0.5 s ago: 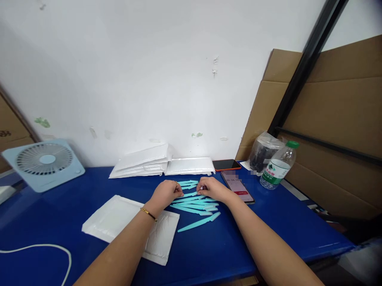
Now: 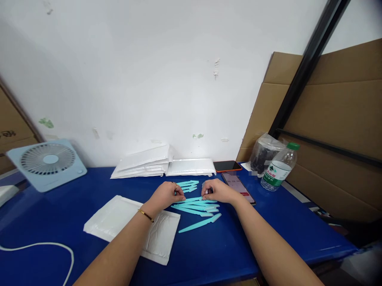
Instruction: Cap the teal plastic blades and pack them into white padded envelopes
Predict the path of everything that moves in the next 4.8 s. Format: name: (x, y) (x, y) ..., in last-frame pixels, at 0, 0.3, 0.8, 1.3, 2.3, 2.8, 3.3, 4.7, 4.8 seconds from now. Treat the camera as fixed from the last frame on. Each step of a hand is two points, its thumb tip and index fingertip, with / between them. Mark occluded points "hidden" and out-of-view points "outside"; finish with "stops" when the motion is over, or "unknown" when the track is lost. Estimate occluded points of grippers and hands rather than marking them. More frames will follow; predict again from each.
teal plastic blade: (201, 223) (201, 223) (201, 223) (201, 223) (201, 223) (201, 223) (201, 223) (202, 216) (201, 211)
left hand: (186, 198)/(182, 199) (181, 195)/(179, 197) (188, 201)/(186, 201) (186, 196)/(184, 196) (179, 191)/(178, 193) (183, 197)/(181, 199) (186, 202)/(185, 203) (198, 221)/(196, 218) (196, 215)/(194, 213)
right hand: (204, 198)/(203, 197) (206, 191)/(206, 191) (206, 197)/(205, 196) (210, 198)/(208, 194) (209, 190)/(208, 189) (208, 195)/(208, 194) (210, 206)/(210, 204) (217, 219)/(215, 213) (219, 212)/(217, 207)

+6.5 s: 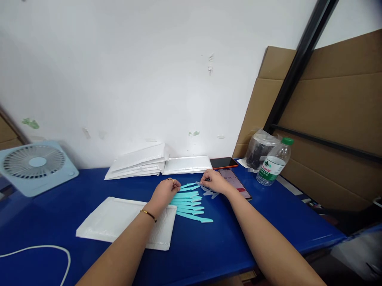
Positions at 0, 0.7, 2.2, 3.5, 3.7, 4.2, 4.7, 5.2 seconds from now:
left hand: (179, 188)/(181, 187) (180, 188)/(181, 188) (173, 190)/(184, 183) (174, 191)/(185, 187) (178, 188)/(183, 185) (177, 191)/(178, 192) (178, 187)/(180, 190) (175, 198)/(183, 197)
right hand: (202, 182)/(203, 184) (197, 185)/(196, 185) (209, 184)/(207, 185) (200, 184)/(199, 187) (206, 195)/(203, 191) (204, 188)/(203, 188) (197, 188)/(194, 189) (210, 192)/(209, 192)

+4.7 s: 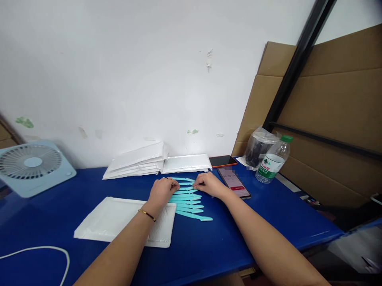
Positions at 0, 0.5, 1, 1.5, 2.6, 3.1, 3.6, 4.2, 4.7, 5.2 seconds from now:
left hand: (178, 186)/(179, 189) (174, 197)/(183, 196) (176, 193)/(187, 182) (176, 199)/(186, 197) (172, 198)/(184, 185) (172, 197)/(183, 186) (174, 197)/(186, 183) (177, 195)/(178, 198) (177, 180)/(174, 188) (177, 178)/(172, 192)
right hand: (196, 186)/(194, 187) (209, 191)/(209, 190) (200, 182)/(200, 183) (214, 189)/(214, 188) (202, 190)/(203, 189) (204, 193)/(206, 190) (200, 185)/(200, 186) (208, 184)/(207, 186) (203, 177)/(201, 177) (201, 179)/(197, 179)

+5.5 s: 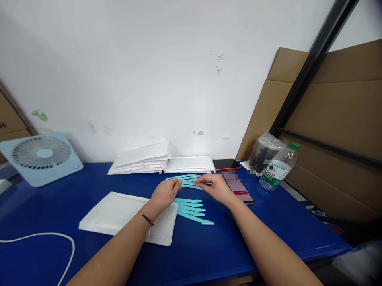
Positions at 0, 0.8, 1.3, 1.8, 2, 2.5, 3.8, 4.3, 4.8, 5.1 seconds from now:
teal plastic blade: hidden hidden hidden hidden hidden (192, 209) (192, 209) (192, 208) (185, 179) (186, 180)
left hand: (183, 181)/(180, 189) (184, 183)/(182, 188) (186, 181)/(183, 191) (186, 181)/(182, 192) (187, 183)/(184, 192) (182, 200)/(182, 202) (182, 184)/(182, 187) (187, 206)/(186, 208) (183, 180)/(181, 187) (180, 179)/(178, 187)
right hand: (198, 185)/(194, 185) (213, 178)/(210, 174) (208, 178)/(207, 176) (208, 180)/(206, 179) (202, 186)/(199, 184) (218, 177)/(216, 177) (204, 178)/(201, 178) (216, 181)/(213, 181) (211, 174)/(208, 173) (206, 179)/(199, 175)

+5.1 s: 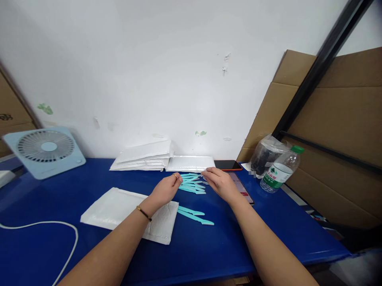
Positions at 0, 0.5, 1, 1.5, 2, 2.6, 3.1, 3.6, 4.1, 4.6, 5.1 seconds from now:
teal plastic blade: (196, 218) (196, 218) (196, 218) (196, 218) (196, 218) (196, 218) (202, 205) (197, 185) (196, 180) (190, 177) (191, 181)
teal plastic blade: (191, 211) (191, 211) (190, 211) (188, 183) (189, 182) hidden hidden hidden hidden hidden hidden
clear plastic blade cap: hidden hidden hidden hidden hidden hidden (205, 176) (209, 177) (210, 170) (208, 170) (203, 176)
left hand: (182, 178)/(179, 185) (184, 181)/(180, 188) (187, 209)/(186, 207) (188, 182)/(188, 186) (184, 180)/(180, 188) (190, 193)/(190, 188) (200, 206)/(197, 206) (195, 186)/(194, 188) (190, 178)/(188, 190) (188, 181)/(186, 185) (190, 185)/(184, 193)
right hand: (207, 178)/(200, 174) (196, 186)/(191, 186) (213, 174)/(211, 174) (209, 185)/(210, 185) (205, 179)/(203, 180) (204, 180)/(201, 177) (212, 180)/(207, 177) (211, 179)/(207, 180) (214, 171)/(214, 169) (214, 168)/(212, 166) (208, 176)/(205, 173)

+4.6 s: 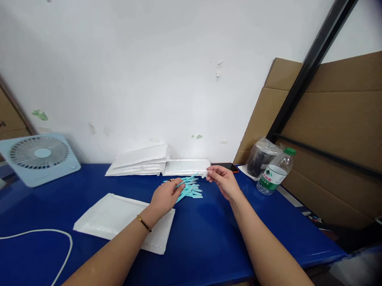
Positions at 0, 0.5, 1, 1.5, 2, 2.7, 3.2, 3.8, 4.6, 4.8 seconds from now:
white padded envelope: (124, 222) (124, 222) (124, 222) (124, 222) (124, 222) (124, 222) (124, 222) (151, 229) (141, 219) (144, 216)
bunch of teal plastic blades: (188, 188) (188, 188) (186, 188) (190, 196) (197, 196) (210, 218) (212, 271) (230, 232) (195, 218) (188, 221)
left hand: (185, 185)/(183, 189) (187, 189)/(181, 198) (184, 196)/(179, 178) (182, 198)/(184, 193) (204, 187)/(201, 190) (201, 209)/(197, 203) (193, 211)/(198, 195) (141, 252)/(154, 232) (145, 240)/(139, 195) (146, 245)/(154, 198)
right hand: (210, 172)/(208, 170) (204, 180)/(201, 177) (191, 203)/(189, 177) (197, 200)/(193, 193) (185, 175)/(192, 177) (214, 205)/(210, 198) (199, 250)/(205, 243) (215, 220)/(222, 219) (200, 225)/(201, 214) (199, 225)/(199, 215)

